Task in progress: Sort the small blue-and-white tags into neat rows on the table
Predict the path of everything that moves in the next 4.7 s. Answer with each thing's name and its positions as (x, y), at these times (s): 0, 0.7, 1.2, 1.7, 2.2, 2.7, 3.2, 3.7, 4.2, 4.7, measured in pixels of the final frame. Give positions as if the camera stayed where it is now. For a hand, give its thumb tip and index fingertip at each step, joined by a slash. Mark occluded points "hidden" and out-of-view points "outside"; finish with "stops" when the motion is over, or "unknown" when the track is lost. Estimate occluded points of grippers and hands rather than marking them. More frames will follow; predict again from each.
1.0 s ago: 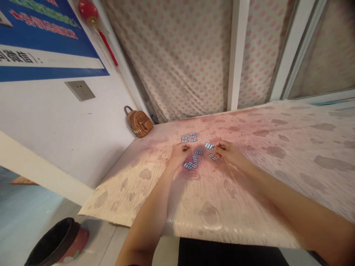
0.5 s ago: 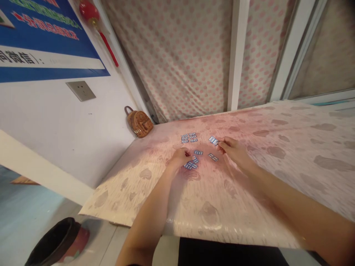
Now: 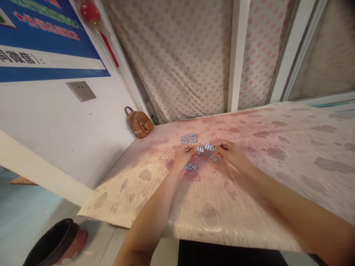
small stack of blue-and-white tags: (210, 147) (208, 150) (207, 151) (208, 148) (210, 147) (204, 151) (206, 150) (207, 151) (205, 151) (188, 143)
blue-and-white tag: (189, 168) (189, 168) (189, 168) (189, 168) (188, 166) (199, 151) hidden hidden hidden hidden
left hand: (199, 148)/(197, 149) (206, 149)/(204, 148) (206, 149)/(205, 150) (198, 155)/(195, 155) (189, 166)/(185, 164) (198, 149)/(197, 151) (205, 149)/(205, 150) (208, 152)/(208, 151) (205, 151)/(207, 151) (186, 144)/(187, 144)
right hand: (215, 147)/(217, 151) (212, 149)/(214, 152) (211, 150)/(214, 152) (212, 149)/(215, 153) (214, 148)/(216, 151) (209, 151)/(212, 154) (212, 151)/(213, 154) (211, 151)/(212, 154) (210, 151)/(213, 155) (215, 159)/(217, 158)

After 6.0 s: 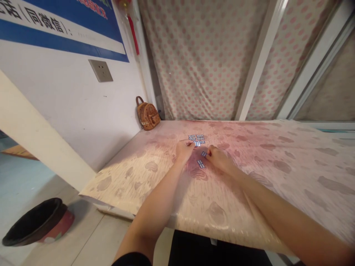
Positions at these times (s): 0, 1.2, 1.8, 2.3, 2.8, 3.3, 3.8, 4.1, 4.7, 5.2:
small stack of blue-and-white tags: (197, 143) (212, 150) (197, 141) (195, 141) (193, 140) (195, 142) (199, 145) (200, 146) (200, 146) (206, 148)
blue-and-white tag: (201, 164) (201, 164) (201, 164) (202, 164) (205, 165) (206, 165) (211, 157) (215, 155) (215, 149) (212, 149)
left hand: (195, 145)/(197, 145) (213, 149)/(213, 150) (196, 141)/(198, 142) (192, 140)/(194, 140) (190, 140)/(192, 140) (193, 142)/(195, 142) (196, 145)/(198, 145) (197, 146)/(199, 146) (198, 146)/(200, 146) (205, 147)/(206, 148)
right hand: (208, 154)/(208, 154) (218, 151)/(220, 154) (210, 159)/(206, 158) (203, 166)/(199, 162) (210, 165)/(208, 164) (207, 167)/(202, 166) (211, 158)/(209, 157) (213, 154)/(216, 154) (214, 153)/(214, 153) (216, 151)/(214, 154)

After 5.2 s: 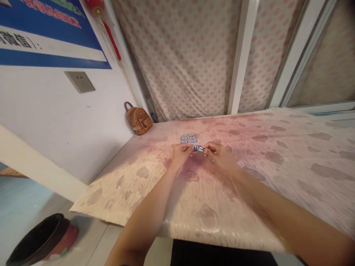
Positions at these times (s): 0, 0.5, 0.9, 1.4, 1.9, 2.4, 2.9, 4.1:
small stack of blue-and-white tags: (196, 148) (201, 149) (202, 150) (192, 145) (195, 147) (201, 149) (202, 149) (182, 148)
blue-and-white tag: (212, 160) (211, 159) (211, 158) (210, 157) (205, 147) (204, 149) hidden hidden
left hand: (194, 147)/(196, 147) (203, 149)/(202, 149) (204, 150)/(204, 150) (190, 145)/(191, 146) (193, 146)/(194, 146) (201, 147)/(200, 149) (202, 148)/(202, 150) (178, 148)/(179, 148)
right hand: (205, 149)/(204, 153) (207, 150)/(208, 153) (206, 150)/(208, 154) (214, 159)/(214, 155) (212, 149)/(210, 153) (208, 150)/(210, 154) (208, 150)/(210, 154) (209, 148)/(209, 150)

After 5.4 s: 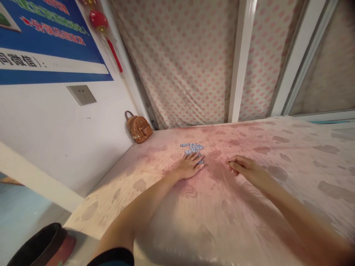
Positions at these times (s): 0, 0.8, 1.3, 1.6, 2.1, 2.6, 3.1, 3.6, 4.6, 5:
pile of blue-and-white tags: (192, 149) (188, 166) (193, 166) (194, 172) (199, 168) (191, 174) (194, 176) (190, 175) (194, 174) (199, 182)
left hand: (203, 165)/(204, 156) (199, 147)/(193, 143) (214, 189)/(219, 177) (192, 150)/(189, 145) (207, 163)/(205, 156) (196, 152)/(193, 147) (212, 157)/(213, 152) (193, 157)/(192, 149) (213, 194)/(210, 177) (202, 222)/(200, 193)
right hand: (229, 162)/(230, 168) (235, 160)/(237, 166) (241, 156)/(243, 164) (271, 171)/(269, 183) (283, 185)/(277, 196) (258, 164)/(255, 172) (238, 160)/(239, 167) (240, 163)/(241, 171) (239, 165)/(240, 172) (240, 166)/(241, 172)

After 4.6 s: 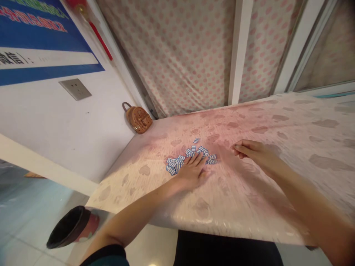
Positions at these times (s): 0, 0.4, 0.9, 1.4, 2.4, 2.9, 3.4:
pile of blue-and-white tags: (191, 157) (195, 163) (199, 161) (200, 159) (197, 160) (197, 157) (199, 157)
left hand: (209, 173)/(208, 159) (199, 196)/(198, 173) (192, 162)/(186, 151) (201, 167)/(195, 153) (194, 176)/(189, 160) (215, 190)/(208, 167) (209, 188)/(201, 166)
right hand: (233, 145)/(234, 152) (234, 146)/(235, 152) (232, 147)/(235, 153) (232, 148)/(234, 156) (231, 156)/(232, 162) (230, 157)/(233, 163) (229, 158)/(233, 163)

